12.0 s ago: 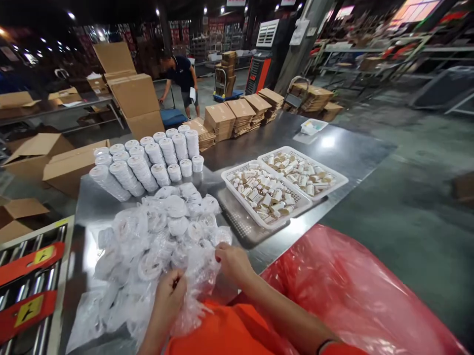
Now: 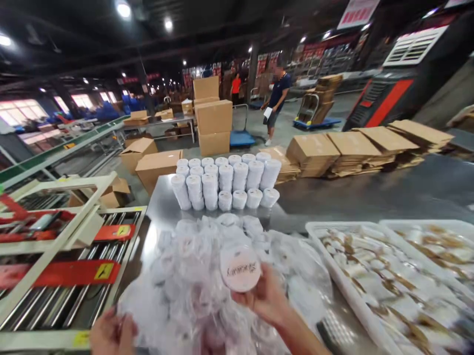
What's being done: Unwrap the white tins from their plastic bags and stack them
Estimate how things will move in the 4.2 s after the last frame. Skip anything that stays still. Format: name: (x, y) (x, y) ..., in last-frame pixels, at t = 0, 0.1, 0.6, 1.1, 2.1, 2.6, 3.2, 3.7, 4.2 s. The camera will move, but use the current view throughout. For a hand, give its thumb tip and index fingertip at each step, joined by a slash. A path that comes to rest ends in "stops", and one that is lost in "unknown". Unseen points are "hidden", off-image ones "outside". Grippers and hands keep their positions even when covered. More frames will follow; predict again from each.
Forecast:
white round tin stack: (240, 266) (228, 330) outside outside outside outside outside hidden hidden
clear plastic bag: (144, 306) (145, 312) outside outside outside outside outside (275, 298) hidden
left hand: (130, 314)/(123, 321) (141, 330)/(138, 331) outside/(155, 348) outside outside outside outside (253, 300)/(244, 304) (245, 315)/(240, 294)
right hand: (251, 256)/(238, 261) (241, 308)/(227, 323) outside outside outside/(234, 338) outside outside (301, 279)/(297, 267) (315, 319)/(335, 325)

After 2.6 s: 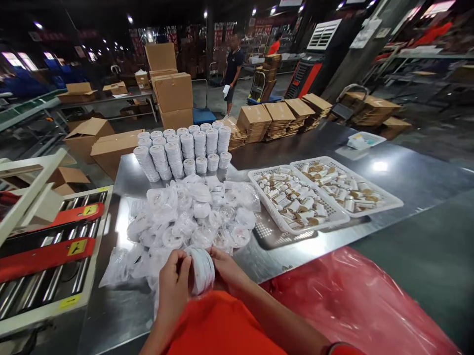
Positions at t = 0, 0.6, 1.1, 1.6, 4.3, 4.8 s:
white round tin stack: (199, 270) (218, 251) hidden hidden hidden hidden
clear plastic bag: (191, 276) (218, 255) (226, 216) hidden hidden hidden
white round tin stack: hidden hidden hidden hidden (187, 233) (194, 242)
clear plastic bag: hidden hidden hidden (236, 218) (154, 218) (139, 247)
left hand: (188, 255)/(187, 265) (209, 238)/(206, 246) (213, 222)/(207, 227) (202, 217)/(201, 213) (168, 223)/(169, 237) (134, 263)/(137, 278)
right hand: (202, 255)/(204, 256) (237, 229)/(228, 233) (241, 199)/(239, 193) (241, 206)/(251, 206) (199, 224)/(186, 235) unknown

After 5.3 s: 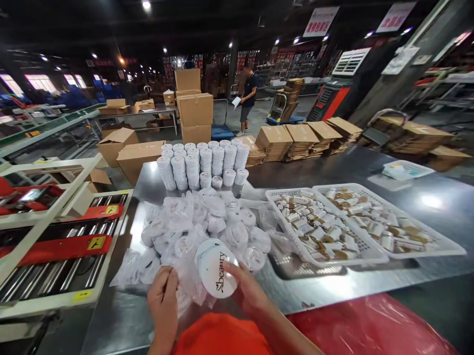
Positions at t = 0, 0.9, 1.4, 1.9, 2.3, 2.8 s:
white round tin stack: (217, 268) (220, 268) (217, 258) (224, 268) (227, 276) (224, 275)
clear plastic bag: (185, 276) (203, 267) (211, 270) (226, 281) (227, 286) (225, 275)
left hand: (179, 271)/(178, 288) (200, 271)/(199, 284) (204, 257)/(207, 267) (214, 261)/(211, 271) (213, 271)/(214, 274) (212, 266)/(211, 274)
right hand: (221, 266)/(217, 261) (217, 274)/(227, 257) (217, 266)/(223, 255) (234, 248)/(231, 251) (246, 267)/(238, 270) (247, 267)/(239, 273)

